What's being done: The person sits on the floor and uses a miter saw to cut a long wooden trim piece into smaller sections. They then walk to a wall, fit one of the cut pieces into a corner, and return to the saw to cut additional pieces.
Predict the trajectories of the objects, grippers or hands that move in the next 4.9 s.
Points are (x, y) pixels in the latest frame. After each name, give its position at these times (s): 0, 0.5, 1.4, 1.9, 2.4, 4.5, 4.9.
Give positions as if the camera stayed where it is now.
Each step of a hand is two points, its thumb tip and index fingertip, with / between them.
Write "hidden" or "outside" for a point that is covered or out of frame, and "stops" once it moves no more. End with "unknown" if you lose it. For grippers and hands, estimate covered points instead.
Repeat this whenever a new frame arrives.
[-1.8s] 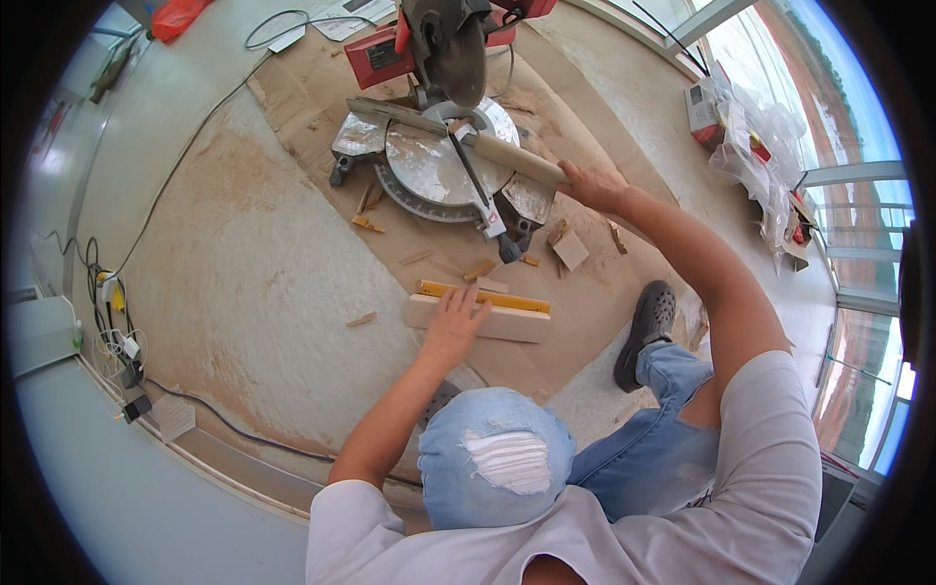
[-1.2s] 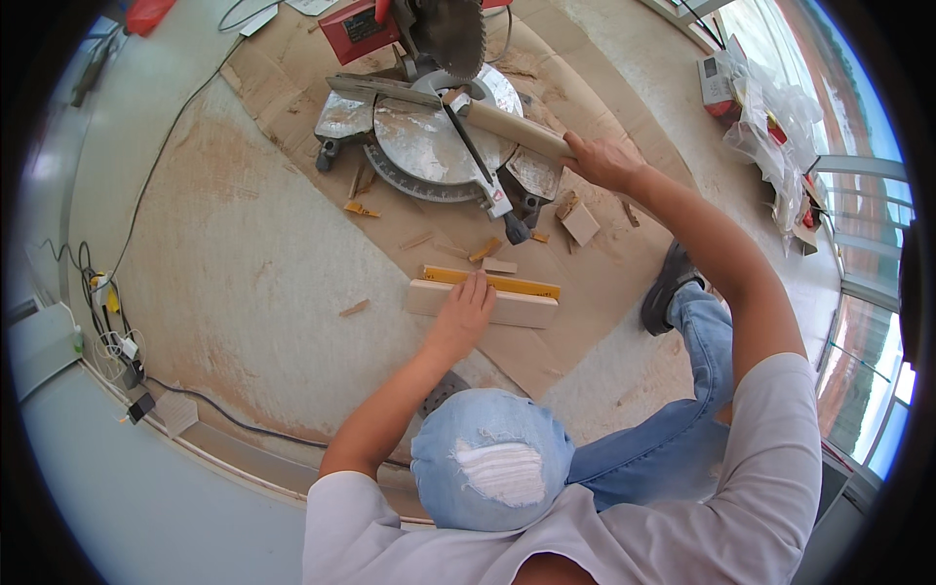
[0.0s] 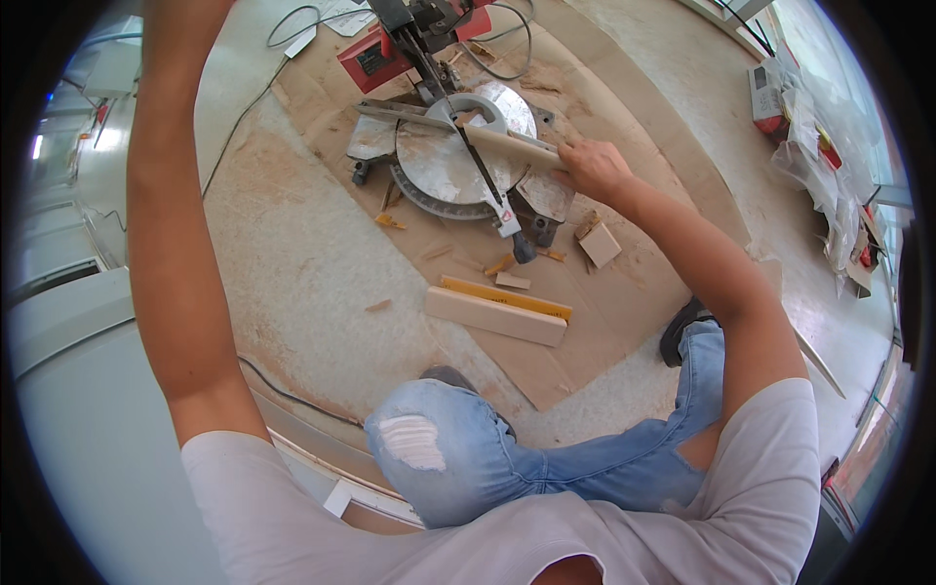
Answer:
long wooden trim piece: (658, 205) (679, 207) (691, 215) (702, 225) (703, 226) (613, 383) (612, 387)
red and silver miter saw: (446, 105) (455, 104) (485, 117) (503, 126) (494, 133) (462, 204) (462, 204)
left hand: outside outside outside outside (568, 103)/(535, 65) (446, 314)/(433, 301) (452, 310)/(445, 302)
right hand: (559, 173)/(570, 161) (553, 175)/(565, 165) (554, 171)/(565, 167) (552, 171)/(563, 166) (555, 169)/(562, 167) (565, 313)/(570, 303) (559, 313)/(563, 307)

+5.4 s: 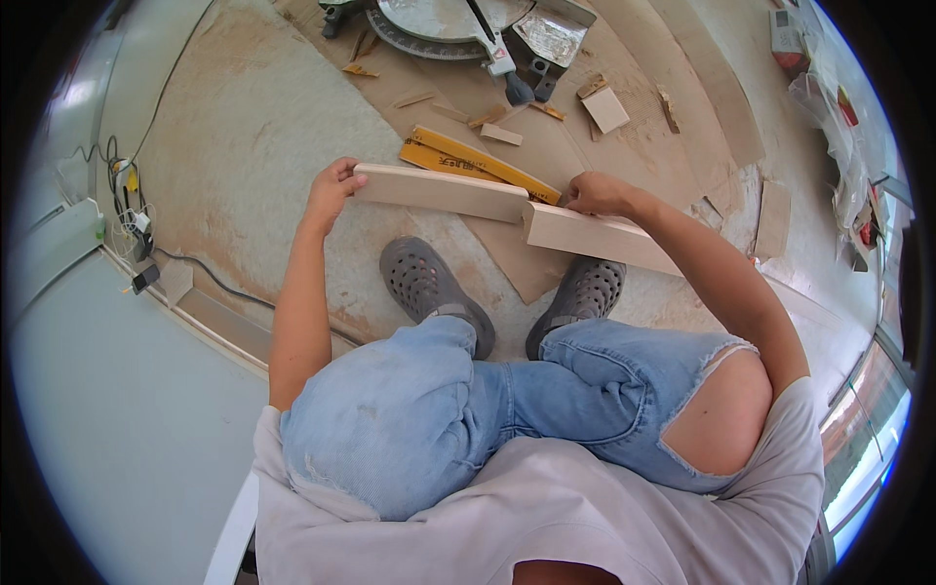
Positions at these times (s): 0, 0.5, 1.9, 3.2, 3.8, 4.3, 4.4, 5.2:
long wooden trim piece: (651, 252) (723, 237) stops
short yellow-backed trim piece: (478, 164) (472, 164) (498, 182) (525, 3) (511, 2) outside outside outside
red and silver miter saw: (450, 20) (450, 20) (450, 20) outside outside outside outside outside
left hand: (367, 178)/(367, 167) (353, 186)/(351, 172) (517, 192)/(527, 175) unknown
right hand: (567, 208)/(580, 208) (541, 193)/(548, 183) (553, 195)/(562, 180) (540, 14)/(556, 13) (546, 10)/(550, 17) (542, 8)/(545, 14) stops

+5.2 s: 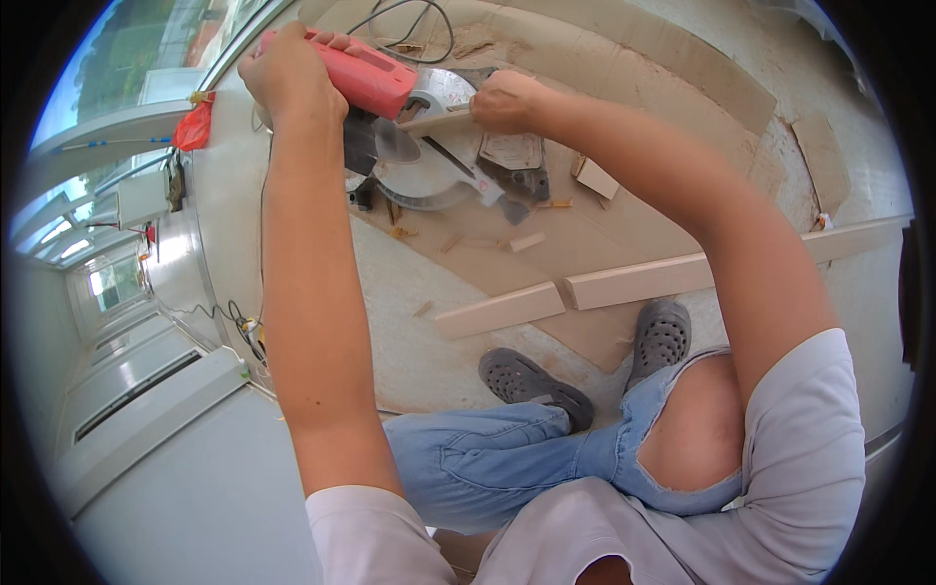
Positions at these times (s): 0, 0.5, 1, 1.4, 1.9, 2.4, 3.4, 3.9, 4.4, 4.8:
long wooden trim piece: (702, 271) (702, 271) (702, 271) (702, 271) (702, 271) (743, 277) hidden hidden hidden hidden
short beige trim piece: (500, 312) (500, 312) (500, 312) (500, 312) (500, 312) (502, 314) (380, 537) outside outside outside
short yellow-backed trim piece: (464, 117) (466, 113) (469, 108) (462, 118) (583, 133) (705, 259) hidden hidden hidden outside
red and silver miter saw: (402, 120) (403, 131) (402, 115) (373, 123) stops
left hand: (299, 30)/(289, 30) (386, 77)/(346, 70) (324, 31)/(307, 34) (209, 47)/(210, 47) (491, 317)/(488, 296) (513, 313)/(512, 302) (409, 555)/(394, 536) outside outside outside
right hand: (491, 114)/(496, 113) (482, 122)/(488, 118) (491, 113)/(499, 110) (486, 122)/(494, 109) (596, 138)/(588, 114) (712, 269)/(711, 245) unknown

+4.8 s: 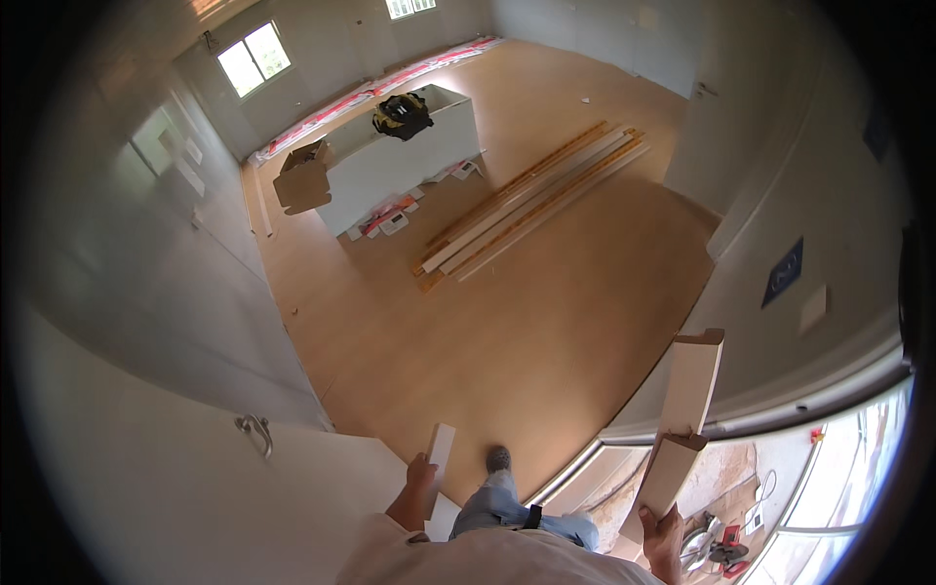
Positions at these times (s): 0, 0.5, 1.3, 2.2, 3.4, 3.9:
long wooden trim piece: (668, 453) (591, 220) (547, 92) (553, 55) (486, 34) (446, 34)
short beige trim piece: (436, 468) (420, 401) (432, 250) (475, 59) outside outside
short yellow-backed trim piece: (660, 491) (620, 290) (576, 144) (572, 89) (499, 50) (463, 49)
left hand: (437, 468)/(426, 461) (421, 398)/(413, 395) (434, 243)/(426, 251) (480, 60)/(484, 66) outside outside
right hand: (643, 510)/(657, 499) (605, 308)/(618, 309) (568, 149)/(580, 153) (564, 91)/(570, 96) (498, 50)/(503, 54) (465, 50)/(470, 54)

